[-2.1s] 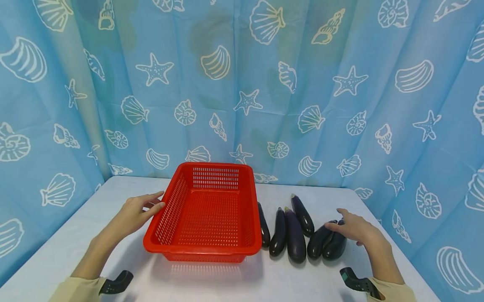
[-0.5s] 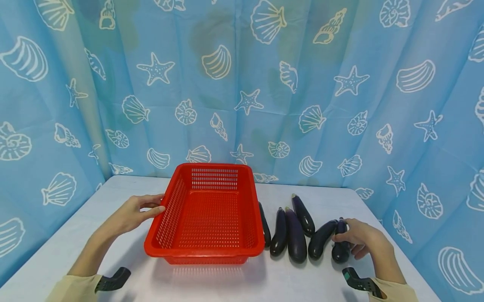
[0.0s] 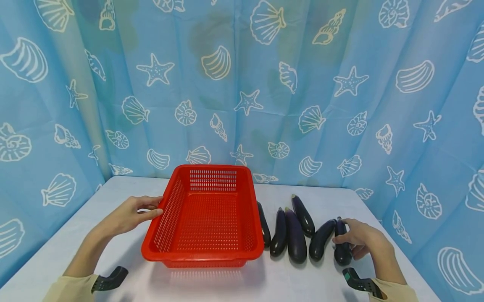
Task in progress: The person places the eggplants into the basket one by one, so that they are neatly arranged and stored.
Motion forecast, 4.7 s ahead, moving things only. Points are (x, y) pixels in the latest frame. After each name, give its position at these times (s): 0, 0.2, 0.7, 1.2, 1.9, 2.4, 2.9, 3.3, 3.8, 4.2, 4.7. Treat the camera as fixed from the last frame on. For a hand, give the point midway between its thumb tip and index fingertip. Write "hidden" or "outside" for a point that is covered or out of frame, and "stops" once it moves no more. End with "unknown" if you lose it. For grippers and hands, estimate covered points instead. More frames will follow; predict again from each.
dark purple eggplant: (343, 242) (343, 243) (344, 242) (344, 241) (344, 240) (346, 240) (348, 235) (348, 230) (344, 225) (337, 220) (325, 217)
right hand: (339, 227) (339, 228) (341, 228) (343, 228) (342, 230) (344, 231) (346, 229) (344, 224) (340, 218) (333, 213) (322, 211)

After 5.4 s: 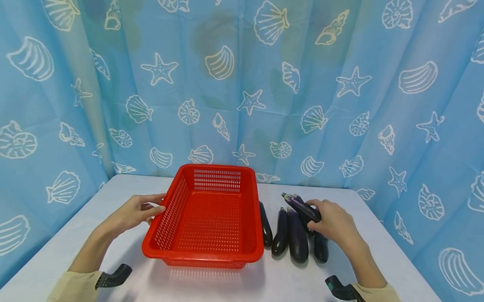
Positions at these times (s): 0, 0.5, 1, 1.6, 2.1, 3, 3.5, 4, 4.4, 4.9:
dark purple eggplant: (310, 214) (302, 212) (293, 210) (282, 205) (279, 202) (259, 193) (250, 192) (238, 192) (230, 193) (225, 197)
right hand: (309, 211) (302, 209) (294, 207) (283, 202) (281, 200) (261, 193) (251, 192) (240, 191) (231, 192) (227, 194)

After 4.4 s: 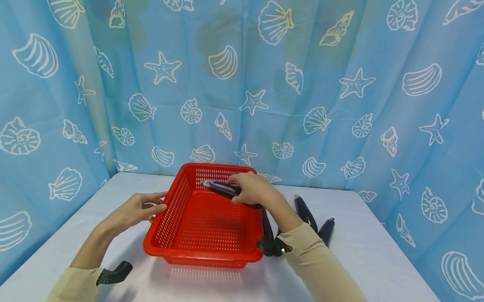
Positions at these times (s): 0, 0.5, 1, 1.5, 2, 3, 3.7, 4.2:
dark purple eggplant: (232, 193) (227, 197) (223, 200) (219, 208) (217, 215) stops
right hand: (233, 191) (229, 194) (227, 198) (222, 206) (222, 213) (227, 218) (232, 214) (235, 209)

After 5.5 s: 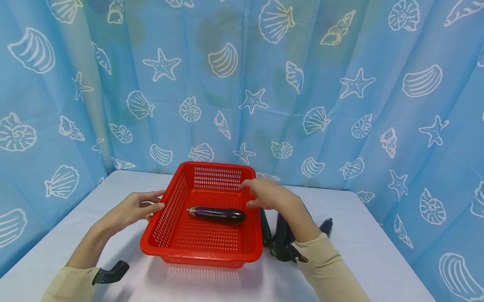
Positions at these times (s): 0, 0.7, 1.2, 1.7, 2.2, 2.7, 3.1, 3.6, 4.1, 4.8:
dark purple eggplant: (323, 233) (323, 233) (323, 233) (323, 233) (323, 233) (323, 233) (323, 233) (323, 233) (324, 245) (331, 245)
right hand: (247, 197) (264, 204) (272, 211) (279, 216) (288, 214) (299, 216) (307, 217) (315, 218) (316, 222) (322, 226)

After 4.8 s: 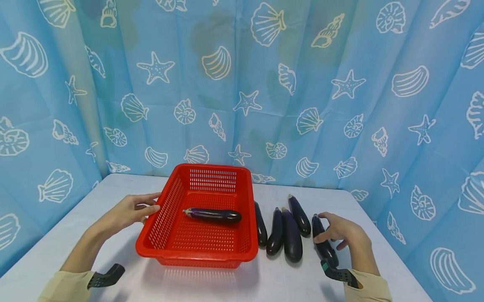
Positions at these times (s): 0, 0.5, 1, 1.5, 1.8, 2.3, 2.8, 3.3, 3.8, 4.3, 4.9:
dark purple eggplant: (323, 241) (325, 240) (326, 239) (326, 238) (326, 238) (327, 238) (327, 235) (326, 230) (324, 224) (320, 219) (316, 215)
right hand: (317, 224) (321, 227) (323, 229) (324, 231) (324, 231) (325, 231) (325, 228) (324, 224) (323, 219) (319, 216) (317, 213)

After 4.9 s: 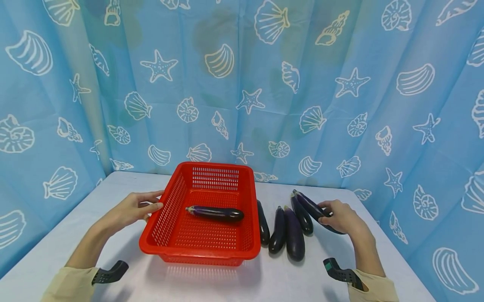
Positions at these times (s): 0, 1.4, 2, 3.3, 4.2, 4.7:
dark purple eggplant: (318, 214) (305, 208) (291, 206) (266, 199) (241, 192) (229, 193)
right hand: (319, 212) (307, 208) (294, 205) (269, 200) (247, 193) (234, 191)

